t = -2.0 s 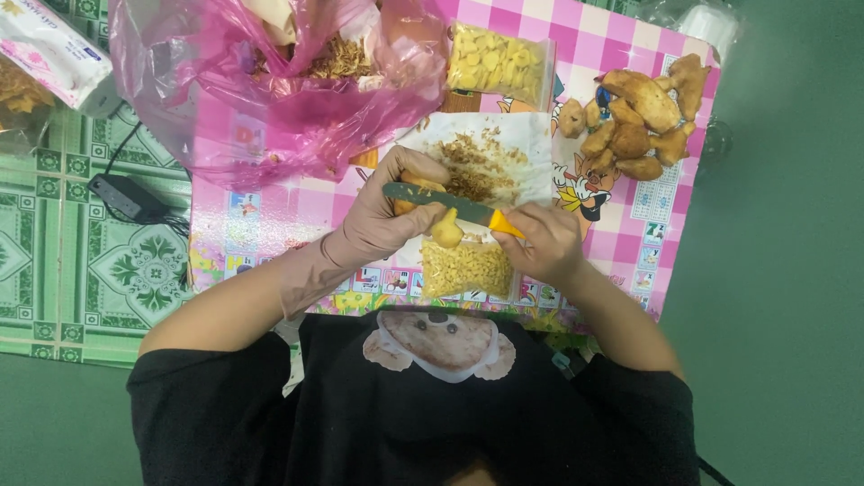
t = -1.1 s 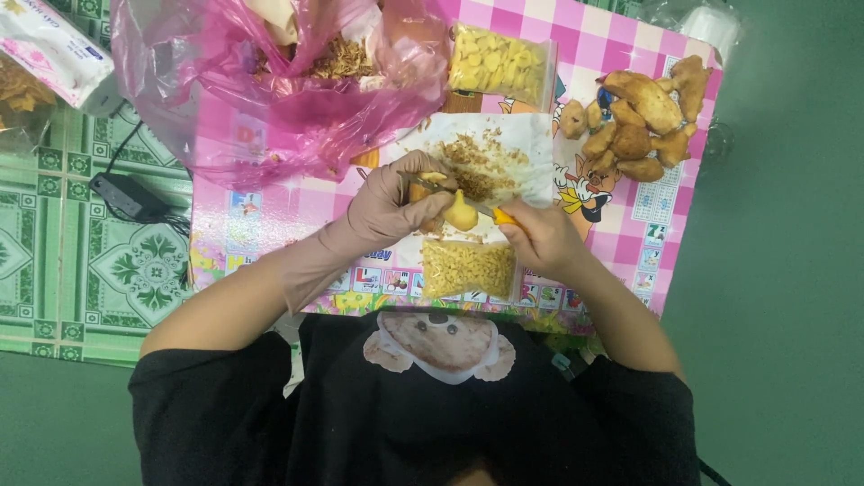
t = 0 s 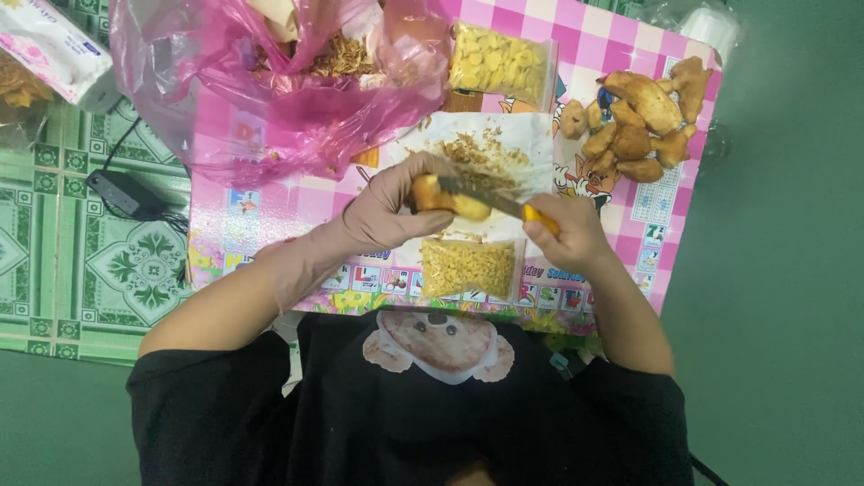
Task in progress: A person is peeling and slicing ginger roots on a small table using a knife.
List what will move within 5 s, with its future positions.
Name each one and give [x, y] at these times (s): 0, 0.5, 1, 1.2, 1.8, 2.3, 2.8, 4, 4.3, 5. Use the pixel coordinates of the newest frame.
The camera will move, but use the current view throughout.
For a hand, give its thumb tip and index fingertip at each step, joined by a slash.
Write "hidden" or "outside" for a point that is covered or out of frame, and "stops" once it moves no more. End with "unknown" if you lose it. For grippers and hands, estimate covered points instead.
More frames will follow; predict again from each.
knife with orange handle: [505, 204] [513, 183] [495, 193] [495, 192] [494, 196] [488, 200] [486, 197] [487, 208] [488, 212] [484, 205]
partly peeled ginger root: [447, 198] [449, 192] [451, 168] [450, 165] [450, 165] [446, 165] [443, 166] [445, 181] [452, 181] [435, 180]
left hand: [451, 215]/[456, 183] [452, 214]/[459, 173] [450, 193]/[460, 133] [447, 194]/[455, 131] [447, 196]/[457, 138] [444, 193]/[456, 141] [444, 190]/[444, 158] [440, 213]/[447, 172] [441, 220]/[457, 178] [436, 201]/[447, 188]
right hand: [532, 216]/[528, 219] [531, 205]/[536, 188] [517, 212]/[531, 196] [517, 213]/[534, 198] [512, 215]/[534, 200] [508, 216]/[526, 203] [503, 215]/[521, 202] [500, 222]/[515, 211] [503, 226]/[514, 214] [495, 221]/[517, 207]

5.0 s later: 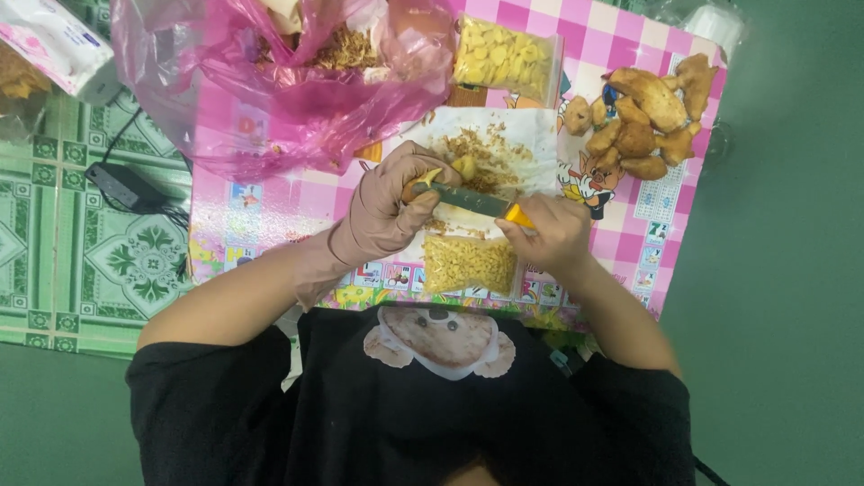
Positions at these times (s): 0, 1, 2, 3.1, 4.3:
knife with orange handle: [486, 204] [504, 215] [501, 217] [520, 191] [506, 210]
partly peeled ginger root: [437, 178] [434, 211] [437, 214] [439, 203] [432, 211]
left hand: [438, 199]/[449, 186] [466, 232]/[433, 218] [465, 228]/[430, 225] [465, 209]/[464, 185] [457, 228]/[472, 195]
right hand: [497, 220]/[519, 206] [519, 224]/[539, 207] [512, 228]/[536, 207] [531, 201]/[559, 191] [523, 219]/[543, 211]

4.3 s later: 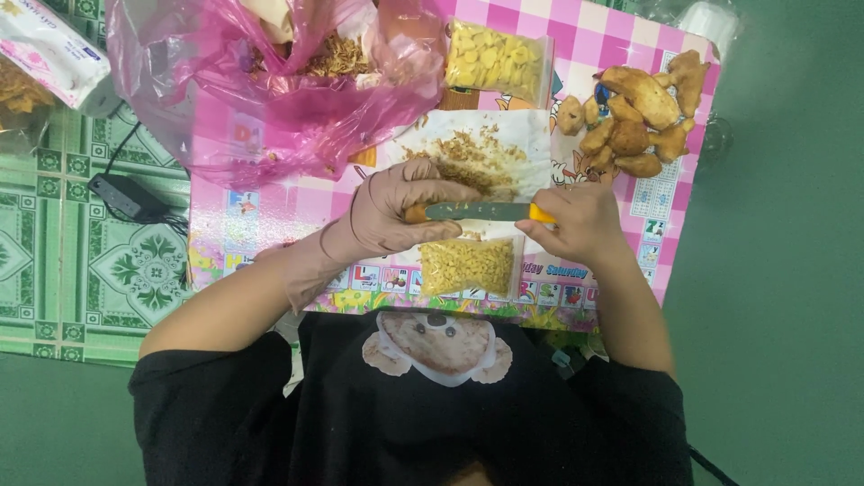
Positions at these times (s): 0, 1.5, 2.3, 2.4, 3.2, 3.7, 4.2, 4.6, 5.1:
knife with orange handle: [502, 211] [692, 136] [660, 163] [660, 150] [652, 144] [643, 146] [646, 150] [581, 179] [515, 199]
partly peeled ginger root: [427, 213] [422, 170] [427, 163] [425, 155] [418, 150] [418, 152] [417, 154] [428, 155] [429, 165]
left hand: [452, 229]/[466, 196] [440, 183]/[437, 181] [450, 182]/[442, 176] [452, 182]/[445, 169] [442, 182]/[440, 160] [433, 194]/[439, 164] [432, 196]/[438, 167] [444, 184]/[443, 158] [451, 197]/[453, 164]
right hand: [519, 219]/[539, 211] [627, 156]/[617, 172] [594, 150]/[585, 136] [601, 145]/[589, 138] [588, 141]/[587, 148] [576, 142]/[580, 149] [586, 140]/[581, 150] [552, 172]/[564, 180] [522, 195]/[536, 184]

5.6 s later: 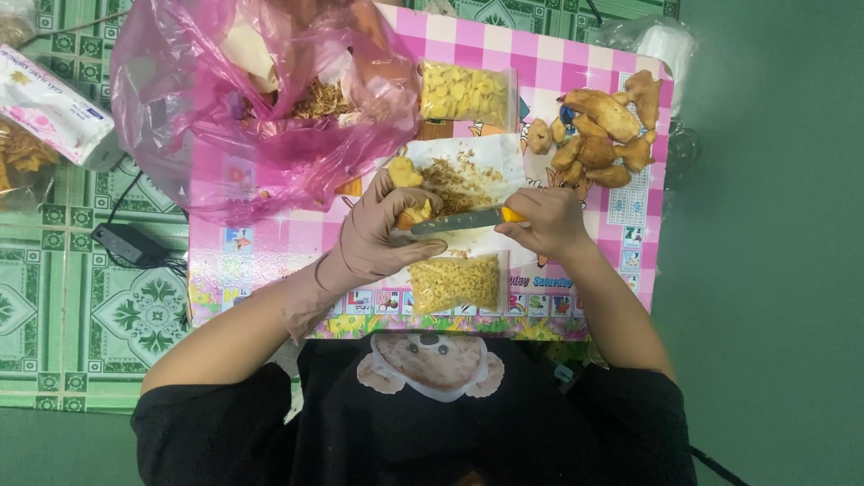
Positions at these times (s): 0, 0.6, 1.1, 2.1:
right hand: [495, 229]/[510, 212] [491, 239]/[511, 231] [485, 239]/[509, 222] [486, 236]/[502, 221]

